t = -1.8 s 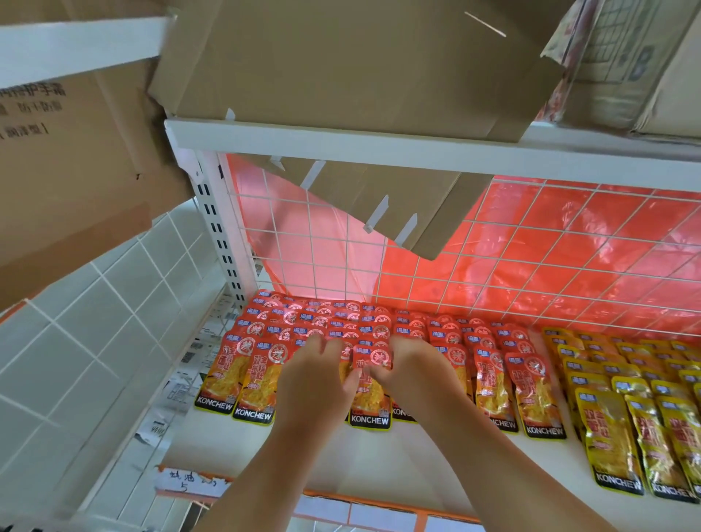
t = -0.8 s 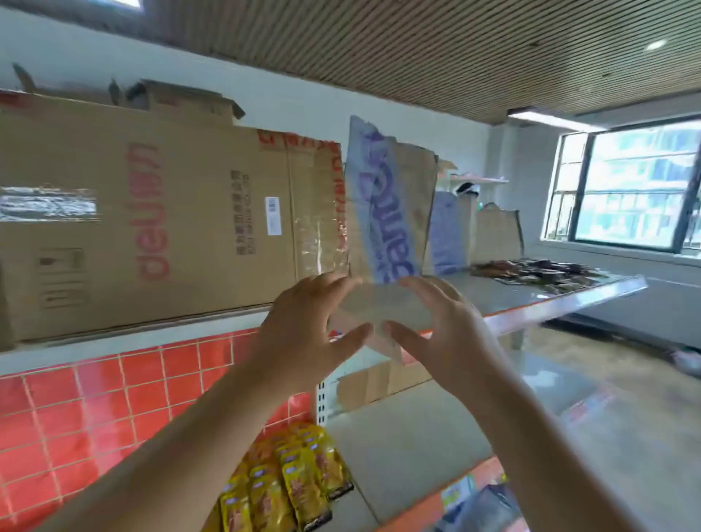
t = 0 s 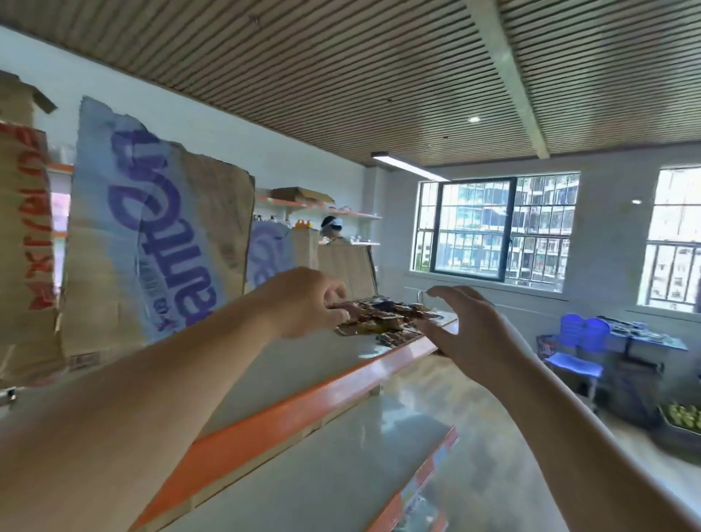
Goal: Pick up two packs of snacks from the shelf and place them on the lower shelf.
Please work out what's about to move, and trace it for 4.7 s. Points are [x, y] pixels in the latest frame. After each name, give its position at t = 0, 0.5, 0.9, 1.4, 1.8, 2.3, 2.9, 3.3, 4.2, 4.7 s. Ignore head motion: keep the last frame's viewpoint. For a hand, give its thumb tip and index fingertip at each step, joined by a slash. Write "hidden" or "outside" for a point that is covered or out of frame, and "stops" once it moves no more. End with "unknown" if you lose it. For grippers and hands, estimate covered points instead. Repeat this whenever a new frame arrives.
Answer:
red KONCHEW snack pack: hidden [335, 320] [335, 320] [335, 320] [330, 329] [333, 330] [340, 310] [340, 300] outside hidden
red KONCHEW snack pack: hidden hidden [364, 301] [364, 301] [361, 304] [363, 304] [375, 281] [386, 273] [59, 368] hidden
left hand: [345, 314]/[342, 297] [353, 290]/[352, 283] [352, 298]/[350, 294] [339, 324]/[339, 315] [341, 334]/[325, 324] [343, 335]/[333, 319] [347, 315]/[341, 305] [351, 311]/[343, 295] outside unknown
right hand: [420, 323]/[426, 291] [395, 291]/[398, 273] [375, 285]/[374, 271] [354, 304]/[339, 304] [352, 319]/[338, 314] [348, 320]/[342, 309] [354, 298]/[354, 292] [359, 292]/[364, 285] outside/[29, 381] unknown

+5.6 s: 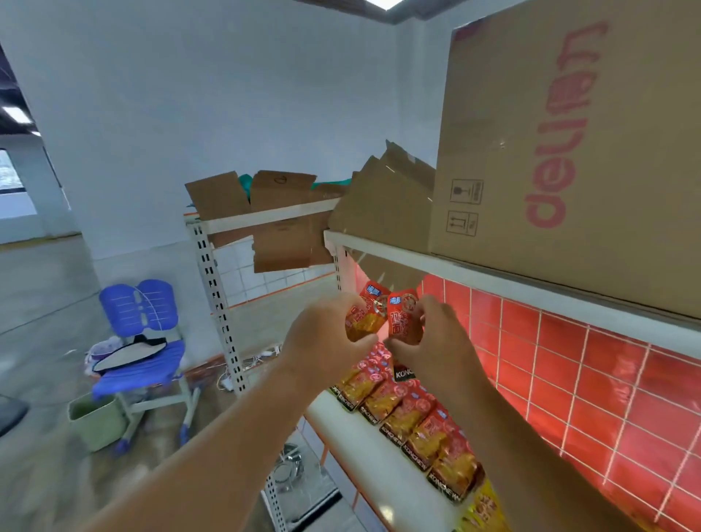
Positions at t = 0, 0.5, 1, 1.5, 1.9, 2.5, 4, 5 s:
red KONCHEW snack pack: [366, 314] [383, 356] [385, 391] [386, 401] [383, 402] [384, 404] hidden hidden
red KONCHEW snack pack: [404, 321] [415, 369] [389, 392] [386, 397] [386, 399] [386, 401] [357, 389] hidden
left hand: [379, 333]/[367, 302] [391, 370]/[381, 352] [391, 403]/[379, 383] [386, 418]/[378, 391] [385, 406]/[382, 390] [385, 411]/[382, 391] [438, 347]/[447, 332] unknown
right hand: [382, 340]/[407, 314] [400, 381]/[426, 366] [388, 407]/[417, 401] [387, 408]/[422, 408] [389, 408]/[422, 410] [394, 410]/[424, 412] [454, 359]/[470, 352] unknown

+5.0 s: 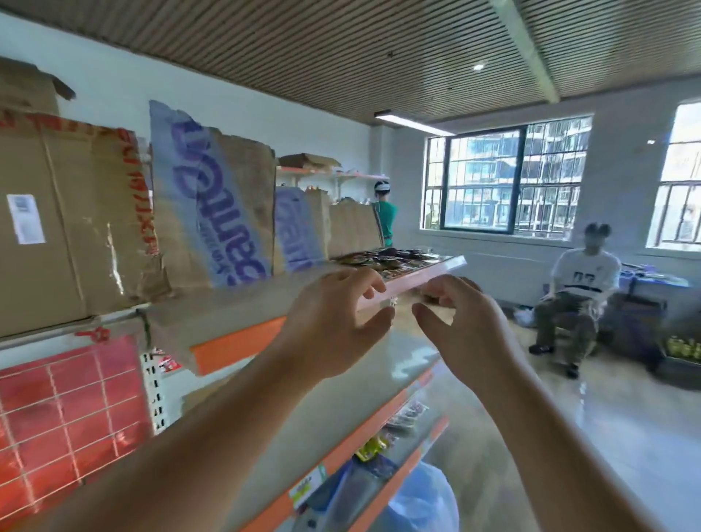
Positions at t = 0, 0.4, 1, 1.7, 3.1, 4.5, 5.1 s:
red KONCHEW snack pack: hidden hidden hidden hidden [387, 242] [372, 256] [375, 237]
left hand: [392, 308]/[382, 290] [405, 290]/[405, 277] [389, 252]/[389, 249] [378, 242]/[374, 241] [402, 257]/[384, 259] [388, 269]/[377, 260] [384, 265]/[376, 258]
right hand: [414, 311]/[418, 294] [429, 291]/[431, 279] [408, 250]/[410, 244] [399, 234]/[400, 230] [378, 236]/[381, 237] [380, 260]/[368, 250] [377, 245]/[371, 236]

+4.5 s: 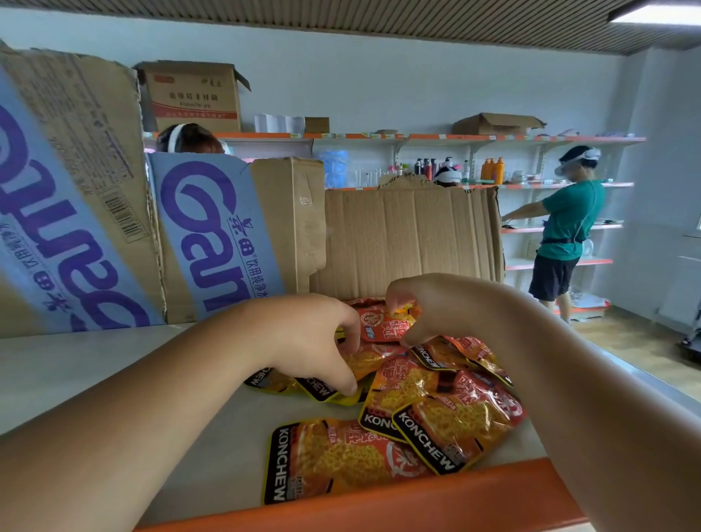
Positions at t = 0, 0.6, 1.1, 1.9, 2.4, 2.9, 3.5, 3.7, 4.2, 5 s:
red KONCHEW snack pack: [359, 363] [357, 353] [304, 303] hidden hidden hidden outside outside outside outside
red KONCHEW snack pack: [386, 324] [378, 283] [362, 243] hidden hidden hidden outside outside outside outside
left hand: [360, 394]/[355, 352] [353, 381]/[349, 346] [300, 332]/[297, 294] outside unknown
right hand: [400, 341]/[383, 307] [376, 306]/[368, 277] [366, 272]/[356, 235] outside unknown

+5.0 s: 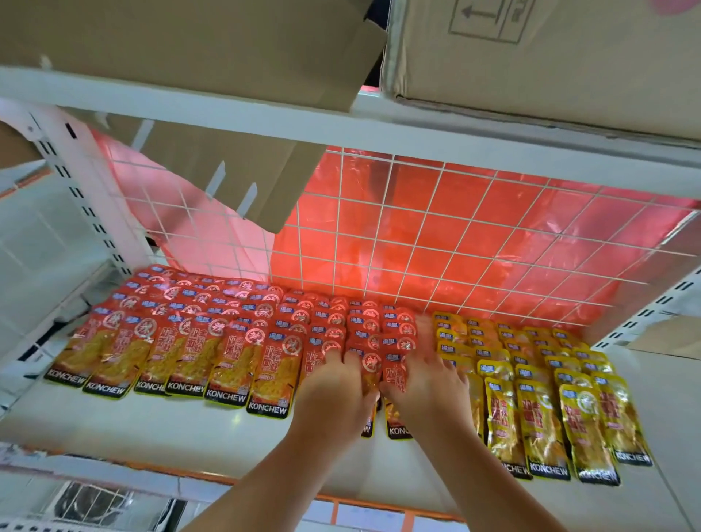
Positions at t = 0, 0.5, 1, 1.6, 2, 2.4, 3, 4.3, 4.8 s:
red KONCHEW snack pack: [369, 382] [369, 378] [369, 383] [367, 425] hidden hidden hidden hidden hidden
red KONCHEW snack pack: [395, 386] [396, 389] [399, 393] [403, 407] [403, 407] hidden hidden hidden hidden
left hand: [377, 384]/[354, 357] [380, 379]/[350, 346] [379, 372]/[349, 346] [402, 370]/[382, 359] [538, 335]/[521, 288] unknown
right hand: [381, 379]/[402, 358] [381, 377]/[402, 360] [382, 369]/[399, 350] [419, 361]/[447, 364] [567, 326]/[584, 294] unknown

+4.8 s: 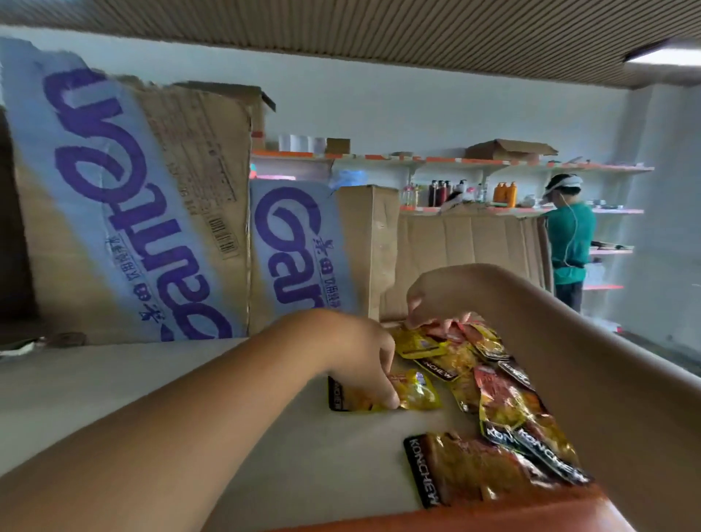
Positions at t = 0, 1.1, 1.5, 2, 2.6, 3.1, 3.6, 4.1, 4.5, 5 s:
yellow KONCHEW snack pack: [383, 392] [300, 387] [295, 377] [289, 344] outside hidden hidden outside outside outside
yellow KONCHEW snack pack: [418, 342] [382, 360] [382, 366] [350, 316] outside hidden outside outside outside outside
left hand: [403, 402]/[390, 374] [336, 387]/[309, 362] [321, 389]/[315, 357] [281, 367]/[285, 330] outside unknown
right hand: [405, 322]/[413, 320] [369, 370]/[381, 350] [359, 366]/[374, 351] [353, 327]/[356, 312] outside unknown

